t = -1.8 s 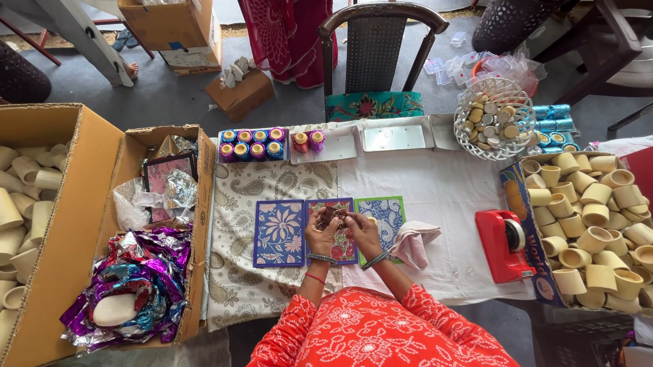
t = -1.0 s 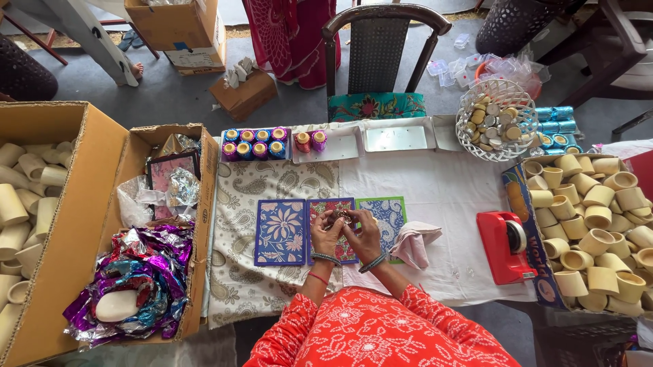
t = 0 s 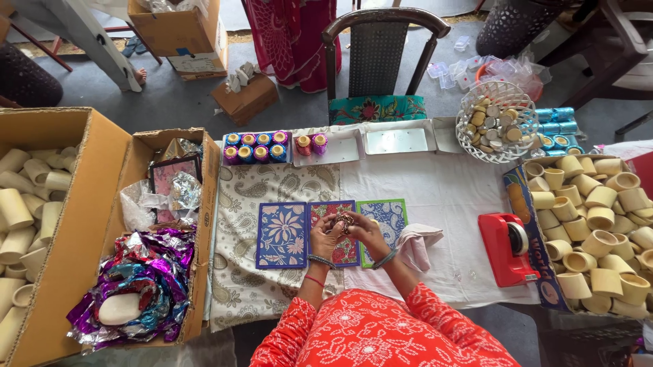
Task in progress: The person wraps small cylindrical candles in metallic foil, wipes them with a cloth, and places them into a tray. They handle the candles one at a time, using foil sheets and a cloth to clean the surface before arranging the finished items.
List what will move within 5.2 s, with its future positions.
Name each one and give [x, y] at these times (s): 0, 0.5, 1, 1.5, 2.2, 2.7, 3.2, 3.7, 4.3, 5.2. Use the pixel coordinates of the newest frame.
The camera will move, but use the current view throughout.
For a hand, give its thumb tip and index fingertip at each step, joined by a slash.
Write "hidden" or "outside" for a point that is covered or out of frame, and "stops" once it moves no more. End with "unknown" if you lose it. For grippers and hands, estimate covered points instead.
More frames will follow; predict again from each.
brown foil-wrapped candle: [343, 221] [345, 226] [346, 223] [347, 226] [343, 226] [338, 224] [338, 227] [336, 228] [332, 224] [326, 227]
left hand: [341, 222]/[336, 215] [345, 226]/[340, 216] [317, 215]/[329, 211] [334, 221]/[345, 226] [337, 226]/[339, 220] [328, 221]/[337, 219] [327, 224]/[334, 223] [327, 224]/[333, 225] [324, 218]/[329, 218] [318, 222]/[322, 223]
right hand: [352, 226]/[347, 211] [352, 226]/[348, 217] [355, 224]/[354, 212] [350, 237]/[354, 214] [350, 224]/[354, 206] [343, 223]/[342, 213] [335, 228]/[336, 216] [334, 226]/[336, 217] [335, 223]/[335, 211] [368, 230]/[370, 223]

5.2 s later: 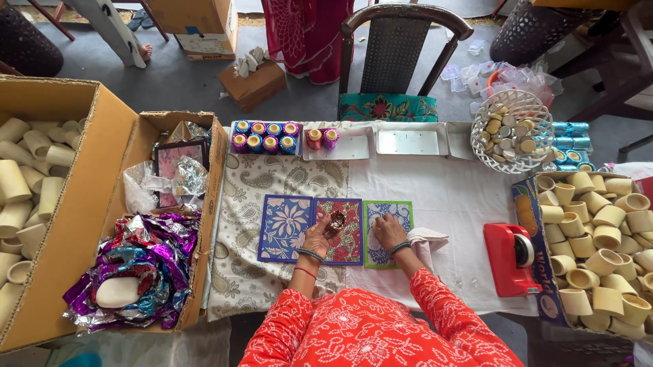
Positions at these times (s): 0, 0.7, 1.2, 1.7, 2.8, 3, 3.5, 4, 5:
brown foil-wrapped candle: [335, 222] [338, 220] [339, 222] [342, 221] [340, 203] [347, 183] [348, 124] [346, 122] [342, 123]
small round gold tealight: [377, 222] [338, 217] [341, 218] [344, 217] [343, 198] [350, 179] [350, 120] [346, 119] [343, 120]
left hand: [327, 218]/[331, 218] [331, 214]/[335, 216] [331, 214]/[338, 215] [333, 218]/[338, 220] [309, 198]/[325, 198] [306, 207]/[319, 208] [313, 225]/[322, 226] stops
right hand: [375, 229]/[377, 222] [341, 226]/[341, 209] [341, 225]/[341, 213] [341, 229]/[342, 219] [337, 214]/[341, 191] [344, 195]/[350, 175] [344, 137]/[356, 123] [342, 137]/[355, 121] [352, 137]/[342, 122]

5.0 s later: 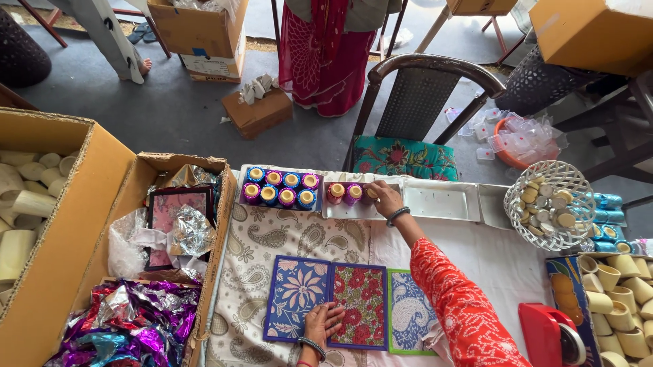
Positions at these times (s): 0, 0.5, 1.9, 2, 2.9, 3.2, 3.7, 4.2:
pale pink wiping cloth: [434, 339] [434, 339] [434, 339] [434, 339] [466, 334] [471, 342] [409, 316] [419, 308]
left hand: [325, 302]/[334, 302] [324, 304]/[333, 304] [322, 304]/[331, 305] [322, 304]/[331, 304] [330, 309]/[322, 300] [314, 324]/[314, 323] [286, 340]/[289, 345] [256, 337]/[247, 328]
right hand: [375, 202]/[366, 185] [365, 204]/[373, 175] [361, 203]/[370, 182] [361, 203]/[369, 181] [415, 331]/[427, 305] [457, 337]/[461, 317] [401, 323]/[404, 302] [422, 320]/[420, 307]

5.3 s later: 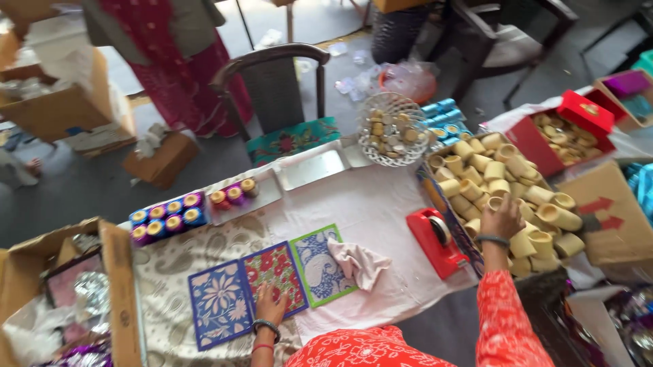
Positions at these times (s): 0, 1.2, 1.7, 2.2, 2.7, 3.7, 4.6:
pale pink wiping cloth: [359, 263] [327, 249] [255, 261] [259, 288] [262, 289] [284, 286] [290, 283]
bare cream hollow cylinder: [497, 204] [255, 280] [256, 278] hidden hidden [267, 287] [264, 283]
left hand: [286, 292]/[272, 280] [241, 270]/[255, 267] [249, 267]/[257, 257] [252, 269]/[263, 268] [250, 269]/[267, 279] [252, 274]/[261, 268] [251, 277]/[264, 267]
right hand: [486, 201]/[507, 192] [331, 252]/[328, 243] [256, 265]/[256, 259] [252, 309]/[251, 291] [254, 309]/[256, 295] [268, 291]/[266, 286] [276, 281]/[276, 277]

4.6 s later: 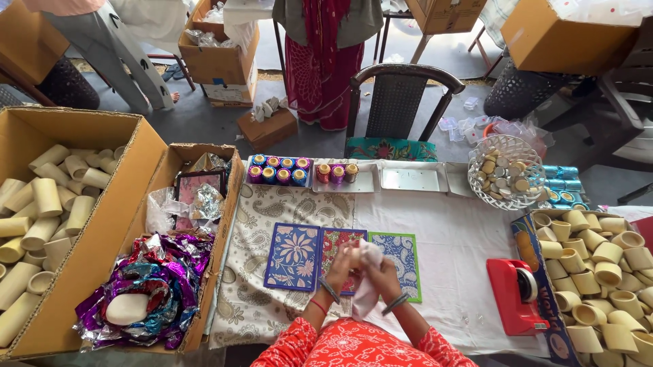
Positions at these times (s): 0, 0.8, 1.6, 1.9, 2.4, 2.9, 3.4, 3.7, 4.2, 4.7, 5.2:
pale pink wiping cloth: [367, 271] [342, 255] [358, 263] [358, 272] [358, 262] [354, 255] [355, 249] [362, 259] [358, 273] [360, 267] [357, 271]
bare cream hollow cylinder: [353, 257] hidden hidden [355, 252] [349, 251] [344, 254] [345, 246] [346, 243] [344, 244] [345, 243] [349, 251]
left hand: [347, 247]/[357, 244] [341, 243]/[345, 247] [346, 242]/[354, 242] [350, 244]/[355, 235] [345, 238]/[351, 232] [341, 242]/[352, 244] [346, 247]/[347, 236] [334, 240]/[340, 229] [342, 244]/[341, 228] [339, 238]/[344, 226] [341, 238]/[348, 230]
right hand: [363, 261]/[362, 258] [354, 261]/[343, 243] [366, 258]/[364, 243] [364, 255]/[361, 246] [365, 250]/[363, 237] [362, 255]/[356, 239] [363, 251]/[360, 240] [366, 240]/[371, 224] [348, 263]/[348, 254] [353, 262]/[353, 253] [356, 258]/[354, 251]

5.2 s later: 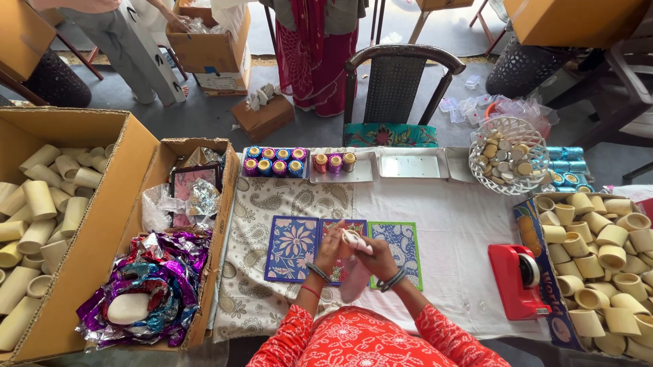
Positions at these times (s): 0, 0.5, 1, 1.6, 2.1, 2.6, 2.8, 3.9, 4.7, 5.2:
pale pink wiping cloth: [355, 263] [359, 237] [374, 229] [375, 228] [377, 247] [373, 254] [375, 238] [376, 250] [347, 247] [368, 227]
bare cream hollow cylinder: [347, 243] [353, 231] [363, 231] [363, 229] [370, 234] [363, 234] [362, 238] [339, 226] [338, 234] [337, 238]
left hand: [338, 230]/[346, 221] [350, 231]/[358, 219] [353, 220]/[354, 218] [371, 237]/[355, 216] [377, 247]/[364, 218] [373, 244]/[359, 220] [372, 246]/[360, 222] [338, 227]/[335, 212] [331, 228]/[346, 229] [321, 225]/[335, 229]
right hand: [354, 250]/[352, 243] [358, 244]/[368, 223] [370, 232]/[374, 215] [373, 231]/[374, 213] [385, 227]/[375, 219] [378, 225]/[372, 217] [373, 225]/[368, 219] [379, 233]/[379, 222] [344, 244]/[352, 238] [381, 222]/[379, 221]

